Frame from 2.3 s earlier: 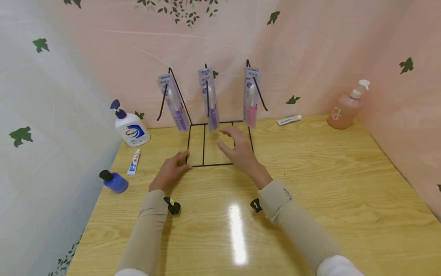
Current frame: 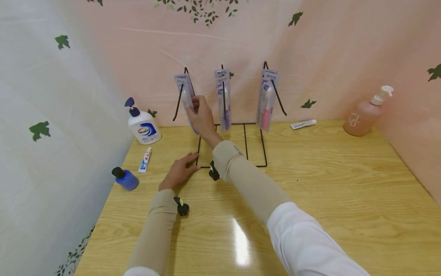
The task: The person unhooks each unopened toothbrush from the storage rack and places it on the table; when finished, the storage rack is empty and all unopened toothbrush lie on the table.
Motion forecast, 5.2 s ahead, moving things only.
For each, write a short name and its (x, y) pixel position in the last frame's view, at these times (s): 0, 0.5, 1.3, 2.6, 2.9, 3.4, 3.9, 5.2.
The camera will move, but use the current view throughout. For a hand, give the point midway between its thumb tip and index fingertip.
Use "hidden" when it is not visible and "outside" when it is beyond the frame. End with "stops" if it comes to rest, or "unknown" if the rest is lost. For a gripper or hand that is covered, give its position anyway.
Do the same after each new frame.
packaged purple toothbrush: (187, 103) (189, 111) (193, 122) (199, 145) (198, 148) (215, 152) (248, 159) (296, 160)
right hand: (190, 103) (191, 106) (195, 114) (196, 136) (195, 138) (211, 143) (240, 147) (293, 144)

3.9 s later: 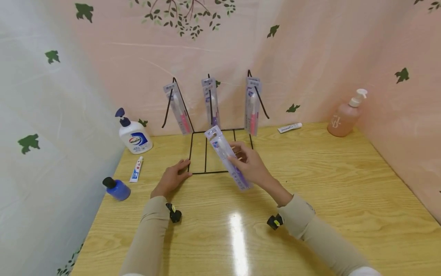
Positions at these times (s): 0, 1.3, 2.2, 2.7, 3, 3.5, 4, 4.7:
packaged purple toothbrush: (228, 158) (275, 159) (271, 164) stops
right hand: (228, 151) (280, 146) (273, 154) (275, 155) (276, 151) (248, 143) (210, 143) (188, 127)

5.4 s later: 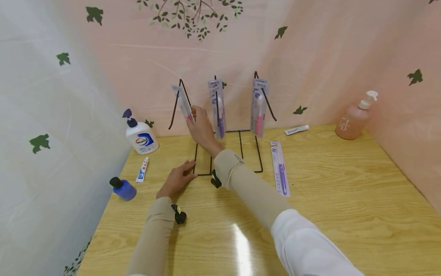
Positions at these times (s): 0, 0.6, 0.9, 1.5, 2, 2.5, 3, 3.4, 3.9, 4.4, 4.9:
packaged pink toothbrush: (185, 108) (181, 113) (181, 116) (186, 122) (187, 127) (190, 133) (191, 140) (192, 144) (192, 151) (195, 153) (221, 155)
right hand: (190, 112) (186, 109) (186, 111) (189, 115) (191, 120) (193, 126) (193, 134) (194, 138) (193, 144) (198, 146) (223, 150)

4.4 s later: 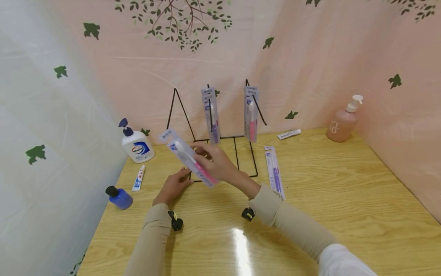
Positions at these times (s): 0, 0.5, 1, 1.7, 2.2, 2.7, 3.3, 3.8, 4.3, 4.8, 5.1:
packaged pink toothbrush: (189, 158) (215, 159) (238, 163) (269, 162) (289, 159) (291, 167) (290, 171) (290, 172) (288, 169) stops
right hand: (193, 152) (217, 154) (240, 157) (272, 153) (293, 148) (294, 156) (292, 160) (291, 162) (292, 158) (263, 149) (244, 147)

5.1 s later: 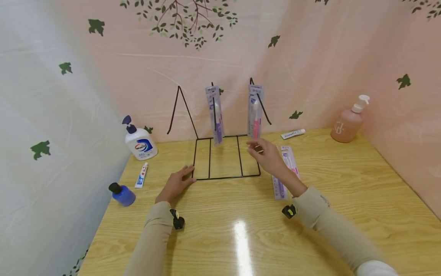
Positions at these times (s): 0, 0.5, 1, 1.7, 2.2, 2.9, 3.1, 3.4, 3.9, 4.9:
packaged purple toothbrush: (215, 117) (215, 117) (215, 117) (214, 119) (215, 119) (218, 127) (219, 129) (219, 131) (221, 137) (226, 151)
right hand: (248, 147) (230, 132) (223, 117) (219, 115) (219, 116) (223, 119) (224, 120) (224, 123) (225, 128) (228, 142)

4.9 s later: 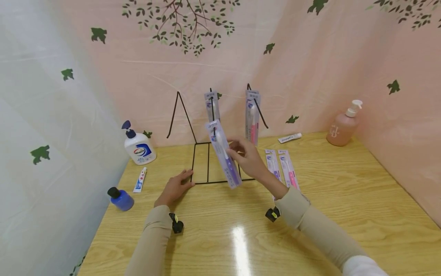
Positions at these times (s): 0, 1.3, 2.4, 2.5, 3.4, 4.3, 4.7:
packaged purple toothbrush: (224, 154) (251, 163) (301, 160) (304, 161) (310, 174) (309, 176) (308, 171)
right hand: (227, 145) (255, 154) (305, 147) (308, 147) (310, 161) (312, 165) (308, 158)

